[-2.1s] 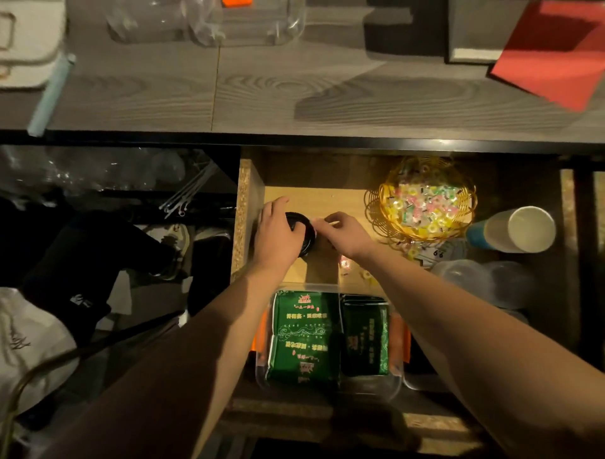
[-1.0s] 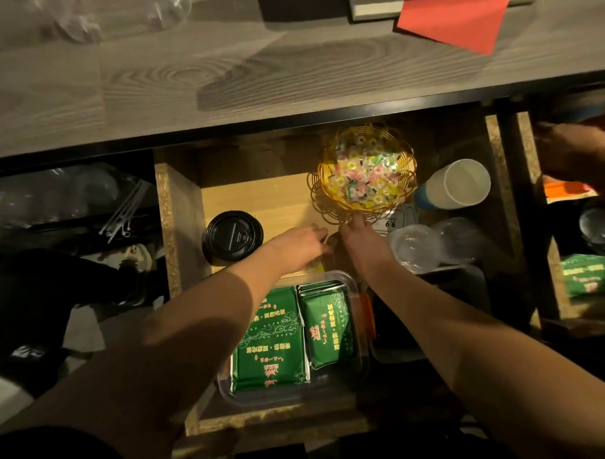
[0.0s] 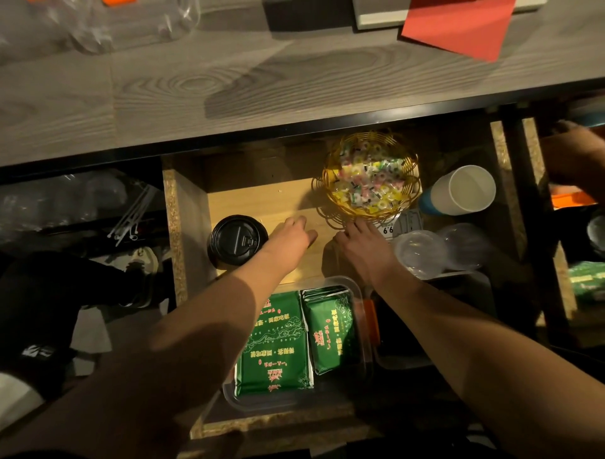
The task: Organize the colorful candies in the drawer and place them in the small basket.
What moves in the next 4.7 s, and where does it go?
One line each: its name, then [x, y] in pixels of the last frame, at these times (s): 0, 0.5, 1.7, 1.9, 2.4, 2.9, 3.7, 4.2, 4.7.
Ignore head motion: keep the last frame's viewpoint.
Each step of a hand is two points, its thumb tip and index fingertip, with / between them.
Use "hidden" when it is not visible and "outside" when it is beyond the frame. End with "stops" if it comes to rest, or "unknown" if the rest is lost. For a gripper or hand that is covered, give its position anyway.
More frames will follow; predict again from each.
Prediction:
yellow wicker basket of candies: [371, 178] [371, 178] [363, 180] [357, 182] [289, 191] stops
left hand: [291, 246]/[309, 233] [293, 245]/[300, 241] [329, 177]/[327, 176] [321, 175]/[320, 169] [254, 179]/[247, 181] [332, 193]/[336, 183] [359, 224]/[366, 220] [254, 182]/[223, 175] [236, 243]/[235, 224]
right hand: [355, 253]/[342, 232] [350, 261]/[325, 241] [383, 175]/[418, 154] [389, 166]/[414, 155] [318, 178]/[335, 165] [373, 214]/[372, 205] [370, 235]/[381, 211] [328, 170]/[338, 164] [249, 256]/[265, 261]

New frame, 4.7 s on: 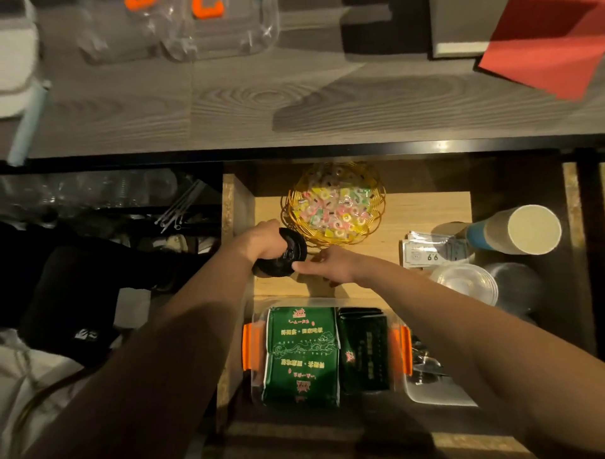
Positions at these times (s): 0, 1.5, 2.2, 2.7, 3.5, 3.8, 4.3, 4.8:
yellow wicker basket of candies: [335, 204] [335, 204] [335, 204] [335, 204] [335, 204] [331, 211] [301, 249] [301, 247]
stack of black cup lids: [284, 251] [398, 281] [359, 274] [397, 283] [406, 288] stops
left hand: [278, 249]/[277, 230] [373, 270]/[368, 272] [343, 267]/[339, 266] [377, 277]/[373, 276] [286, 229]/[283, 230] [291, 220]/[291, 210] [277, 257]/[278, 257] [287, 241]/[267, 244]
right hand: [291, 265]/[304, 271] [385, 254]/[390, 255] [405, 290]/[403, 282] [391, 257]/[394, 249] [391, 192]/[395, 185] [378, 199]/[378, 187] [345, 241]/[342, 234] [347, 229]/[354, 216]

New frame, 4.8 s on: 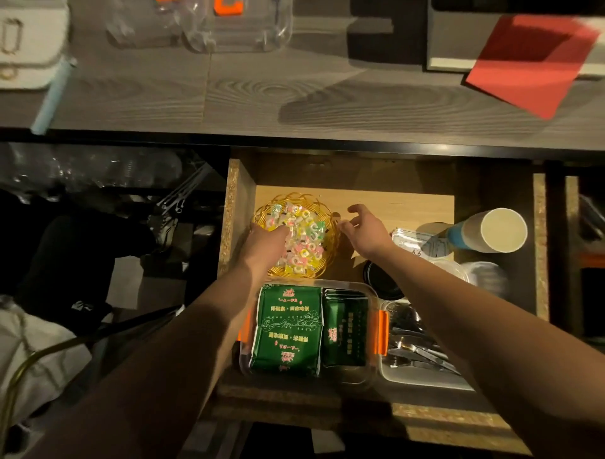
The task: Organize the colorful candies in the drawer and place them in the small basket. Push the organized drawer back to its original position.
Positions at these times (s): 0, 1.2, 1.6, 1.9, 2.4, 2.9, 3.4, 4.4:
yellow wicker basket of candies: [296, 236] [294, 190] [294, 190] [294, 190] [294, 190] [294, 190] hidden hidden
wooden drawer: [380, 284] [380, 284] [380, 284] [374, 285] [375, 255] [376, 228] [378, 220] [381, 181]
left hand: [284, 224]/[265, 228] [286, 412]/[255, 363] [258, 442]/[222, 431] [265, 421]/[252, 400] [264, 373]/[250, 353] [261, 298]/[271, 292] [266, 281]/[263, 269] [271, 188]/[267, 181]
right hand: [340, 219]/[348, 208] [514, 429]/[535, 392] outside [468, 448]/[464, 431] [482, 398]/[477, 384] [497, 317]/[484, 313] [502, 293]/[489, 290] [499, 192]/[496, 188]

